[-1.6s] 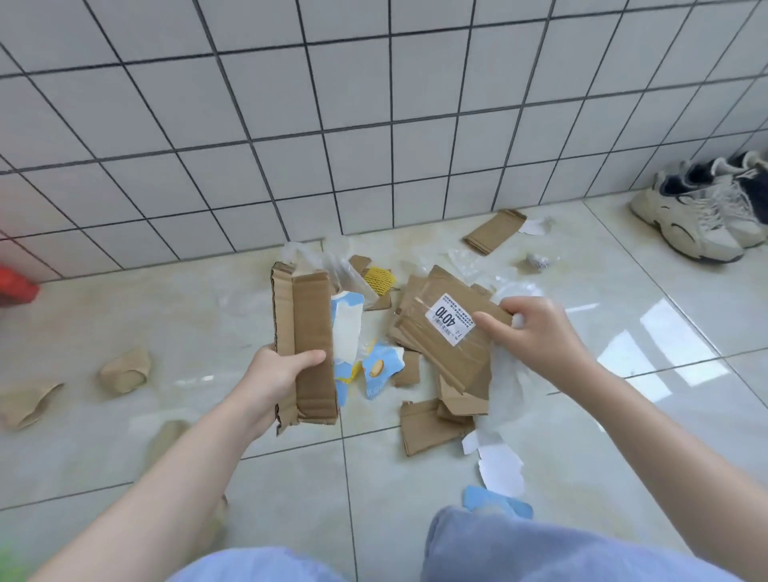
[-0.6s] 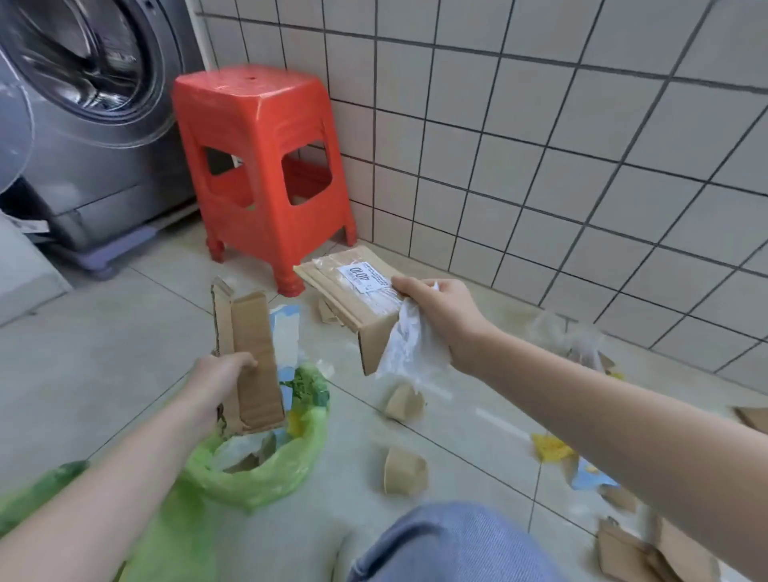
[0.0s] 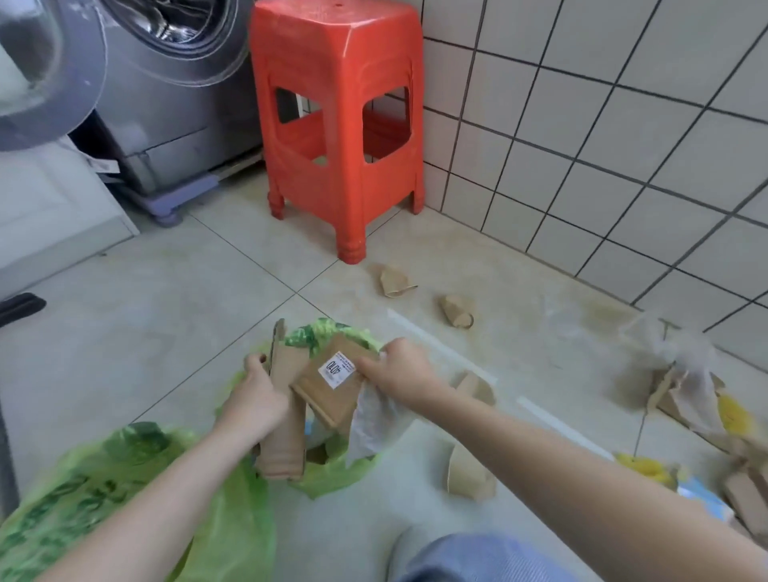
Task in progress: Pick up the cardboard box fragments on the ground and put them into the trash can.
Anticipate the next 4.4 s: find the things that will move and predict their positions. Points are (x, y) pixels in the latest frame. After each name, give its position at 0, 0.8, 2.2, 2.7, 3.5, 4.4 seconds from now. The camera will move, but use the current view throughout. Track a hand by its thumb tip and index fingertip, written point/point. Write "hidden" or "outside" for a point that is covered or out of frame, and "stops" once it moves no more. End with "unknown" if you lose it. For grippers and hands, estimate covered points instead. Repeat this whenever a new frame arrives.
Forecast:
cardboard strips with blue and white paper: (286, 408) (289, 446) (318, 426) (307, 431) (307, 431) hidden
labelled cardboard pieces with plastic film: (340, 384) (351, 427) (364, 392) (359, 410) (359, 410) hidden
blue and yellow carton scrap: (706, 498) (706, 498) (706, 498) (706, 498) (706, 498) (690, 500)
left hand: (274, 393)/(259, 359) (295, 397)/(291, 397) (315, 414)/(314, 411) (323, 393)/(326, 371) (674, 481)/(686, 485) (639, 477)/(658, 472)
right hand: (354, 351)/(386, 372) (352, 379)/(346, 373) (327, 427)/(343, 426) (387, 397)/(394, 373) outside (686, 529)/(692, 470)

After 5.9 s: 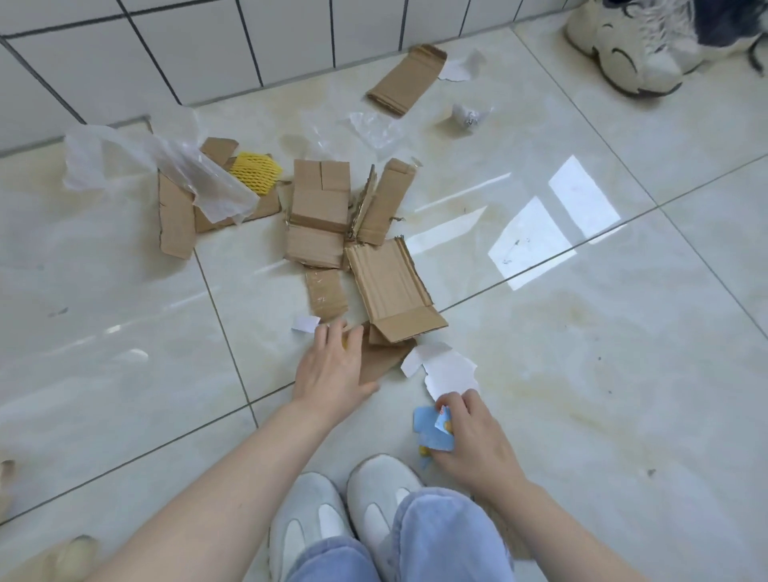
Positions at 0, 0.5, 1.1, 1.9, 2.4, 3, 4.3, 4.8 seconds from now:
blue and yellow carton scrap: (443, 422) (436, 411) (446, 388) (495, 511) (498, 456) (495, 438) (301, 231) hidden
creased cardboard piece: (382, 358) (381, 365) (411, 394) (498, 395) (474, 390) (417, 382) outside hidden
blue card with white back: (428, 427) (427, 398) (431, 410) hidden hidden (524, 483) (379, 331) hidden
torn white paper: (446, 370) (446, 370) (446, 370) (476, 343) (388, 352) (403, 339) (118, 460) hidden
small dark cardboard scrap: (510, 534) (510, 534) (510, 534) (500, 491) (495, 467) (496, 471) (255, 318) hidden
left hand: (382, 379)/(361, 324) (361, 395)/(351, 350) (389, 417)/(383, 377) (473, 408)/(478, 363) (442, 407)/(447, 366) (379, 395)/(393, 352) (74, 532)/outside unknown
right hand: (427, 451)/(440, 412) (421, 437)/(447, 412) (437, 419)/(463, 387) (507, 534)/(495, 499) (512, 459)/(513, 428) (514, 462)/(506, 419) (335, 263)/(334, 211) unknown

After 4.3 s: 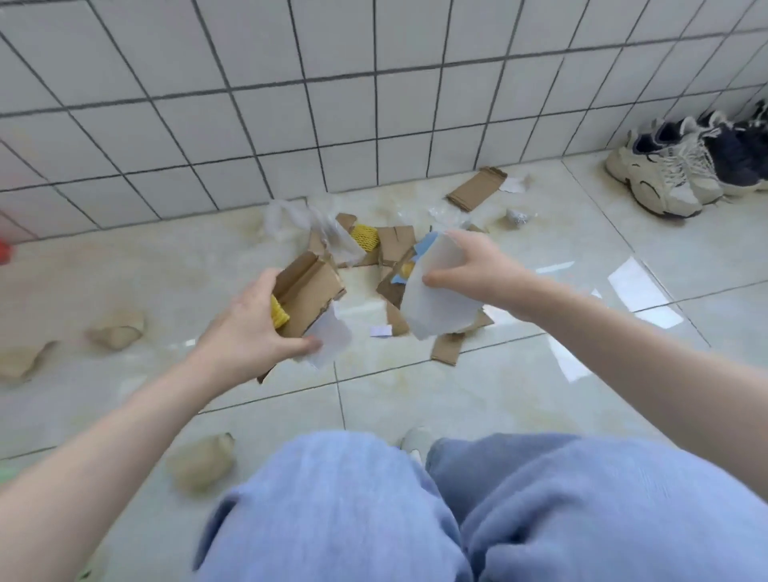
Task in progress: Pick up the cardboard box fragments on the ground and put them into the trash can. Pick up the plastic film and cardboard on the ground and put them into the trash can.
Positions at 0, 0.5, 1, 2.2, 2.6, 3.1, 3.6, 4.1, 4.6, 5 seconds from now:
small yellow foam net scrap: (277, 313) outside outside outside outside outside outside outside hidden hidden
blue and yellow carton scrap: (414, 259) outside outside outside outside outside hidden hidden hidden hidden
creased cardboard piece: (307, 294) outside outside outside outside outside outside hidden hidden hidden
blue card with white back: (438, 294) outside outside outside outside outside outside outside hidden hidden
torn white paper: (326, 336) outside outside hidden hidden hidden hidden outside hidden hidden
small dark cardboard scrap: (394, 286) outside outside hidden hidden hidden hidden hidden hidden hidden
left hand: (324, 344)/(295, 282) outside outside outside outside outside outside (214, 344)/(219, 343) (262, 281)/(256, 270) (245, 269)/(237, 244)
right hand: (425, 271)/(426, 255) outside outside outside outside outside (83, 411)/(84, 384) (290, 302)/(286, 284) (341, 250)/(345, 238) (330, 245)/(343, 225)

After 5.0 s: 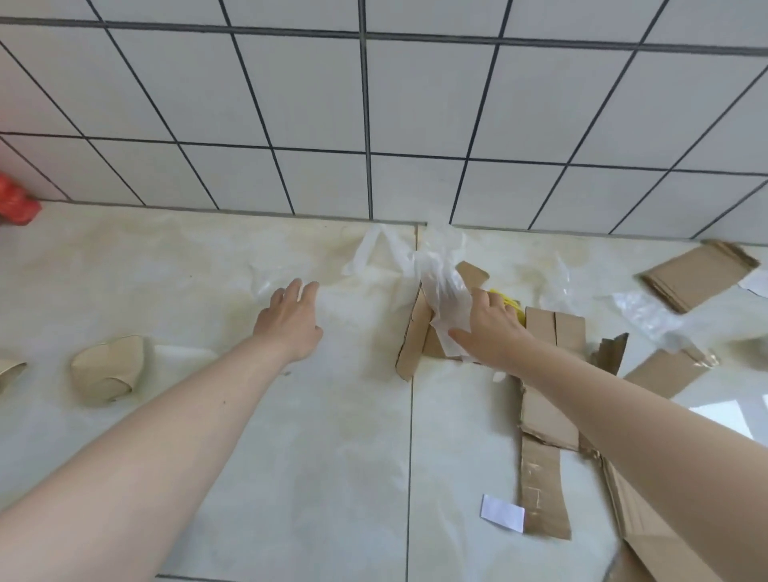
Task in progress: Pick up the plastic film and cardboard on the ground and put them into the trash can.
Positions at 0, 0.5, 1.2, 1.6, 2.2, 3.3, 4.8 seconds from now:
small clear plastic film: (274, 283) (287, 291) (382, 304) (411, 256) (337, 259) hidden (330, 325)
whitish plastic film: (448, 300) (426, 324) (524, 303) (440, 293) (461, 288) (435, 338) (515, 360)
translucent plastic strip: (378, 250) (378, 250) (378, 250) (411, 260) (376, 275) hidden (354, 375)
crinkled clear plastic sheet: (442, 244) (442, 244) (442, 244) (442, 244) (442, 244) (437, 248) (387, 314)
yellow foam fruit net: (509, 304) (509, 304) (509, 304) (509, 304) (509, 304) (447, 364) (487, 413)
small cardboard tab: (472, 275) (472, 275) (472, 275) (458, 305) (474, 304) hidden (508, 387)
left hand: (311, 326)/(310, 281) (287, 325)/(296, 321) (364, 301)/(357, 300) (414, 257)/(401, 253) (369, 277)/(371, 277) (424, 275)/(420, 281) (339, 328)/(341, 343)
right hand: (451, 326)/(477, 295) (451, 341)/(452, 339) (526, 299)/(518, 294) (452, 305)/(467, 273) (464, 310)/(474, 278) (448, 376)/(457, 344) (487, 408)/(487, 408)

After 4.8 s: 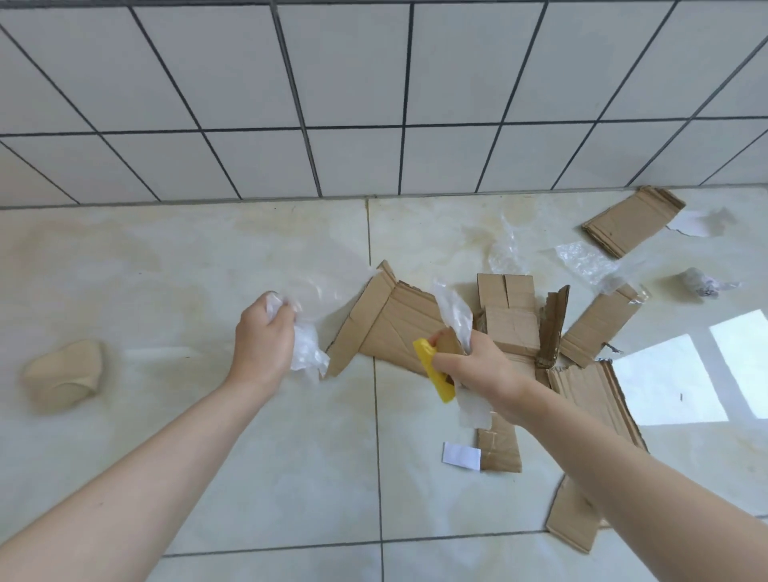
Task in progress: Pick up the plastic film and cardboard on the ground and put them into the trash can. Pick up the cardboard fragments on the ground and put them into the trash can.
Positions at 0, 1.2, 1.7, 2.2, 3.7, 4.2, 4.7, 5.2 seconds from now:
whitish plastic film: (456, 318) hidden hidden outside hidden hidden hidden hidden
crinkled clear plastic sheet: (330, 288) hidden hidden outside hidden hidden hidden hidden
small white paper slip: (462, 456) (462, 456) (462, 456) (462, 456) (462, 456) (462, 456) (470, 453) (428, 417)
short taped cardboard strip: (499, 445) (499, 445) (499, 445) (499, 445) (499, 445) (499, 445) (489, 430) (504, 484)

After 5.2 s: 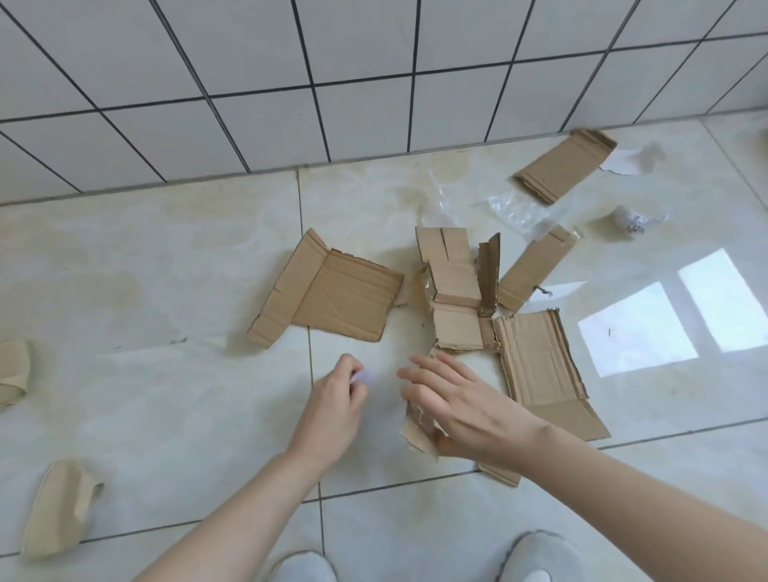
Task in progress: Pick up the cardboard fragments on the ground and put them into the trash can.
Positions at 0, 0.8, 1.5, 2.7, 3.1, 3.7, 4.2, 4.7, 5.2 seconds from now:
small white paper slip: (358, 376) (296, 224) hidden hidden hidden hidden hidden hidden hidden
short taped cardboard strip: (421, 428) (535, 309) (537, 318) (616, 344) (614, 265) (574, 255) (545, 250) (546, 270) (588, 274)
cardboard panel with long flap: (332, 293) (334, 290) (326, 293) (362, 335) (449, 263) (465, 268) (456, 282) (447, 291) (431, 275)
ribbed cardboard panel with end flap: (546, 372) (531, 382) (539, 393) (573, 374) (565, 289) (538, 307) (509, 306) (502, 315) (537, 306)
folded cardboard box section: (456, 288) (456, 288) (456, 288) (456, 288) (456, 288) (451, 324) (426, 333) (403, 338) (405, 332)
narrow cardboard strip with taped end: (535, 268) (535, 268) (535, 268) (535, 268) (535, 248) (536, 218) (504, 216) (487, 226) (530, 231)
left hand: (358, 376)/(363, 380) (303, 288)/(271, 254) (339, 252)/(306, 226) (380, 283)/(372, 297) (440, 214)/(427, 220) (460, 222)/(439, 223) (448, 240)/(430, 242) (446, 246)/(430, 245) (432, 231)/(422, 226)
right hand: (426, 418)/(407, 392) (522, 321)/(535, 308) (523, 336)/(561, 322) (561, 315)/(609, 319) (568, 245)/(581, 254) (548, 256)/(548, 257) (537, 263)/(524, 258) (535, 276)/(512, 264) (557, 279)/(551, 269)

